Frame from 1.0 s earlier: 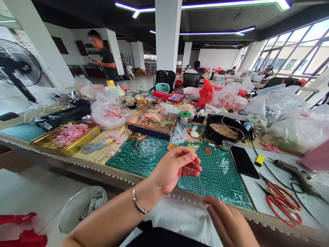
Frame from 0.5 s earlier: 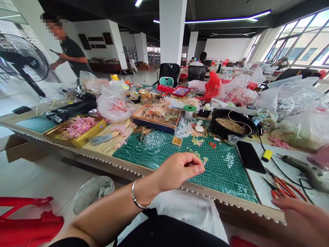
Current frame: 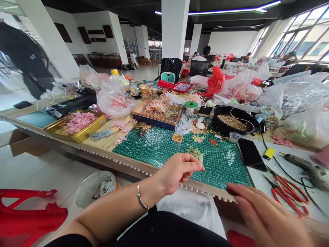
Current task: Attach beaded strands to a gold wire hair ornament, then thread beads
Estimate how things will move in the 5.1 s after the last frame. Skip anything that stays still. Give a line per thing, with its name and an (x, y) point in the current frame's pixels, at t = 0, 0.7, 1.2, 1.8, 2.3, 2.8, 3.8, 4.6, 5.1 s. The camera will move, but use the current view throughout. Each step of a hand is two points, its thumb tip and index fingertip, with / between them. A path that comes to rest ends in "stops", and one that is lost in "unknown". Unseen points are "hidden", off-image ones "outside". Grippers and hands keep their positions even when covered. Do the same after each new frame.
beaded gold wire ornament: (201, 159) (218, 195) (208, 188) (239, 179) (237, 178) (235, 178) (241, 183) (244, 194) (226, 190)
left hand: (203, 165)/(200, 170) (206, 190)/(212, 180) (208, 186)/(206, 187) (201, 144)/(205, 145) (233, 150)/(230, 152) (230, 162)/(227, 157) (242, 169)/(240, 164) (235, 160)/(235, 168) (230, 169)/(229, 174)

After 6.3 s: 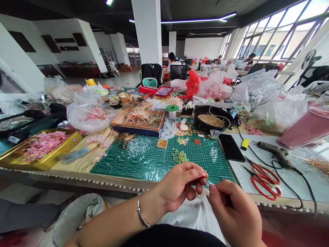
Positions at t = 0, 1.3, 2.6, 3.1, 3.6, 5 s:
beaded gold wire ornament: (205, 191) (205, 199) (208, 191) (207, 192) (208, 189) (196, 187)
left hand: (204, 171)/(205, 176) (204, 173)/(205, 179) (178, 148)/(180, 152) (179, 148)/(177, 146) (199, 170)/(191, 168) (193, 186)/(196, 188)
right hand: (212, 187)/(216, 199) (212, 192)/(217, 204) (210, 184)/(212, 195) (208, 186)/(211, 197) (210, 185)/(214, 194) (199, 185)/(198, 194)

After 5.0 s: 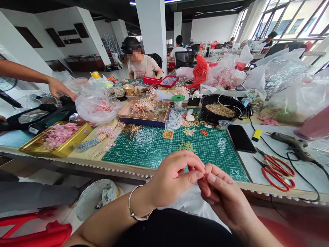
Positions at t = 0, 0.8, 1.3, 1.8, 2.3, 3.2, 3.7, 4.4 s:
beaded gold wire ornament: (205, 176) (204, 183) (204, 187) hidden hidden hidden hidden (199, 186)
left hand: (202, 174)/(205, 176) (192, 172)/(195, 173) (191, 175)/(195, 176) (196, 182)/(203, 179) (205, 184)/(205, 183) (190, 130)/(187, 131) (183, 140)/(184, 143) (200, 168)/(193, 165)
right hand: (208, 174)/(207, 183) (199, 167)/(196, 178) (202, 161)/(193, 178) (194, 171)/(191, 176) unknown

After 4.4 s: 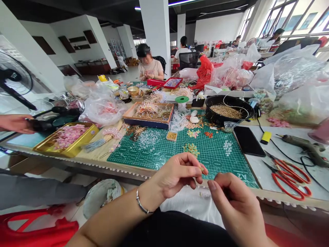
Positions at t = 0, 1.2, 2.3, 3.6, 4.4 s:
beaded gold wire ornament: (204, 191) (202, 185) (201, 189) (204, 188) (204, 183)
left hand: (204, 173)/(197, 169) (177, 134)/(175, 134) (176, 131)/(174, 131) (202, 177)/(199, 176) (205, 181)/(208, 183)
right hand: (208, 183)/(215, 197) (208, 184)/(209, 193) (205, 186)/(209, 197) (210, 189)/(218, 204) (206, 184)/(204, 189)

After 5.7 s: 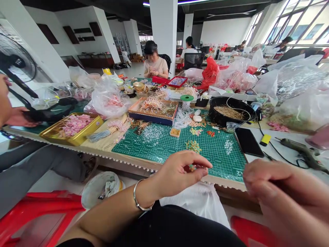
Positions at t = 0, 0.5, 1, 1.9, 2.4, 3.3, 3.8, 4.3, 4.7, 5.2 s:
beaded gold wire ornament: (194, 168) (193, 172) (193, 167) (197, 174) (201, 181) (215, 183) (218, 180) (221, 187) (228, 200) (233, 204)
left hand: (208, 174)/(212, 170) (208, 175)/(204, 168) (205, 174)/(200, 164) (207, 181)/(203, 167) (210, 187)/(207, 174) (216, 185)/(213, 182) (216, 178)/(217, 179) (217, 180)/(221, 184) (225, 190)/(227, 195) (230, 195)/(232, 199)

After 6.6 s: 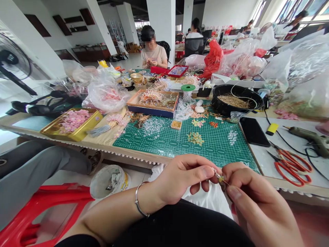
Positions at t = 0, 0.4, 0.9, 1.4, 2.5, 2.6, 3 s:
beaded gold wire ornament: (220, 178) (222, 180) (218, 174) (216, 175) (214, 194) (214, 195) (210, 193)
left hand: (216, 170)/(220, 174) (217, 172)/(223, 175) (217, 170)/(224, 172) (216, 167)/(219, 173) (218, 193)/(217, 197) (217, 192)/(217, 197) (216, 191)/(213, 195)
right hand: (229, 183)/(233, 196) (229, 184)/(233, 196) (219, 174)/(222, 183) (216, 180)/(223, 181) (222, 160)/(226, 167) (234, 141)/(239, 148) (216, 188)/(208, 185)

